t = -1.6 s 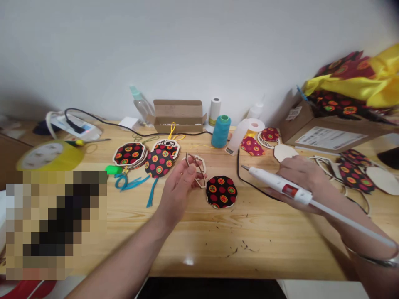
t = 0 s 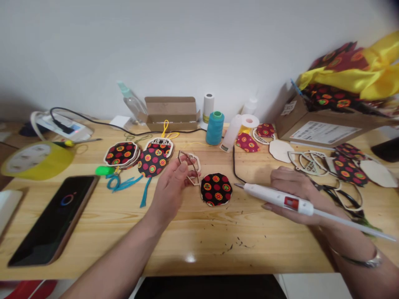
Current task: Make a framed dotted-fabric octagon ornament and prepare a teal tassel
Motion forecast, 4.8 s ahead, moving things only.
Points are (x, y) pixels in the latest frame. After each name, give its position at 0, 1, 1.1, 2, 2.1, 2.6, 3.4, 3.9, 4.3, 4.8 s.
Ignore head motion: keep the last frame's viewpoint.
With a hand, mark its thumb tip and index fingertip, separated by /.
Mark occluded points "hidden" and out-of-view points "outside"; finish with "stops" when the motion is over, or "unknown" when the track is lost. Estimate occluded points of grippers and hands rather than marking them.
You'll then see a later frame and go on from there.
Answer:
white hot glue gun: (282, 200) (260, 217) (261, 217) (263, 217) (264, 216) (269, 212) (271, 171) (277, 173) stops
thin wooden octagon frame: (190, 168) (194, 170) (193, 170) (193, 170) (193, 169) (192, 169) (195, 174) (199, 180) (201, 183) (215, 177)
left hand: (186, 161)/(195, 159) (195, 170)/(191, 152) (194, 169)/(184, 148) (190, 166)/(187, 149) (190, 165)/(187, 149) (189, 165)/(186, 150) (191, 166)/(191, 155) (194, 169)/(195, 160) (198, 173)/(198, 163) (201, 172)/(202, 173)
right hand: (266, 204)/(279, 203) (251, 221)/(263, 217) (252, 220)/(263, 216) (254, 220)/(264, 216) (255, 219)/(266, 215) (259, 216)/(271, 213) (280, 178)/(275, 169) (255, 188)/(247, 182) (209, 198)/(206, 196) (226, 170)/(229, 175)

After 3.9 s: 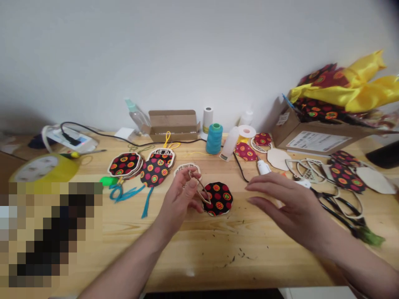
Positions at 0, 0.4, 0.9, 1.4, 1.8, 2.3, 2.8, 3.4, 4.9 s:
thin wooden octagon frame: (200, 189) (202, 193) (216, 187) (217, 193) (217, 195) stops
left hand: (196, 179)/(196, 170) (200, 182)/(199, 173) (202, 181)/(203, 182) (204, 187)/(205, 190) (203, 188)/(204, 193) (203, 190)/(205, 195) (203, 191)/(204, 194) (203, 192)/(205, 193) (216, 217)/(209, 173)
right hand: (254, 197)/(246, 191) (210, 208)/(208, 205) (226, 179)/(229, 184) (228, 181)/(228, 184) (229, 184)/(227, 187) (228, 185)/(227, 188) (229, 185)/(227, 189) (228, 186)/(226, 189) (229, 204)/(220, 180)

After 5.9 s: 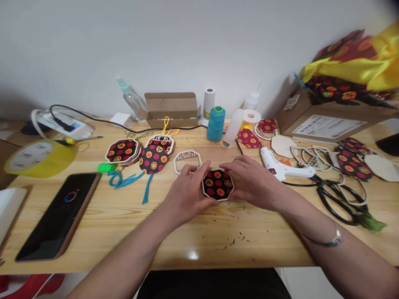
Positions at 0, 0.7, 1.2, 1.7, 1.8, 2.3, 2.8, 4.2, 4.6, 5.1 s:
left hand: (217, 200)/(211, 162) (216, 199)/(211, 162) (216, 200)/(211, 163) (215, 202)/(213, 165) (214, 202)/(214, 165) (208, 197)/(210, 164) (208, 195)/(208, 166) (210, 196)/(210, 165) stops

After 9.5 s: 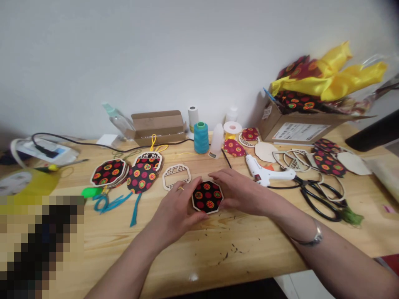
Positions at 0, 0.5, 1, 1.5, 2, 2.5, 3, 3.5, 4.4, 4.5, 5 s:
left hand: (204, 212)/(201, 179) (206, 215)/(201, 178) (204, 212)/(200, 177) (205, 212)/(200, 177) (206, 213)/(200, 178) (205, 213)/(199, 178) (206, 212)/(199, 177) (199, 198)/(197, 192) (201, 206)/(198, 204) (200, 205)/(199, 201) (200, 203)/(202, 189)

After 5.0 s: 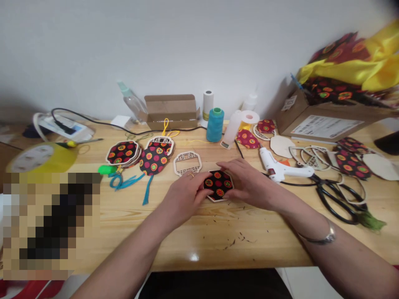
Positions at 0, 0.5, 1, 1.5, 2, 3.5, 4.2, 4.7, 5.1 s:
white hot glue gun: (278, 169) (278, 169) (278, 169) (278, 169) (278, 169) (278, 169) (278, 169) (273, 165) (293, 159)
thin wooden octagon frame: (218, 185) (217, 185) (217, 185) (217, 185) (217, 185) (178, 165) (181, 171) stops
black dotted fabric octagon: (218, 185) (217, 185) (217, 185) (217, 185) (217, 185) (178, 165) (181, 171) stops
wooden lattice frame: (188, 164) (188, 164) (187, 163) (187, 160) (184, 155) (197, 165) (218, 180) stops
left hand: (210, 190)/(212, 176) (192, 174)/(192, 175) (187, 175)/(193, 168) (195, 171)/(188, 147) (187, 169)/(167, 141) (203, 180)/(193, 150) (216, 196)/(222, 191) (208, 197)/(222, 192) (207, 191)/(221, 189)
right hand: (226, 193)/(216, 165) (233, 166)/(230, 153) (236, 163)/(231, 154) (242, 167)/(234, 160) (241, 180)/(238, 173) (211, 163)/(203, 164) (241, 171)/(236, 168) (288, 169)/(273, 157) (304, 158)/(289, 153)

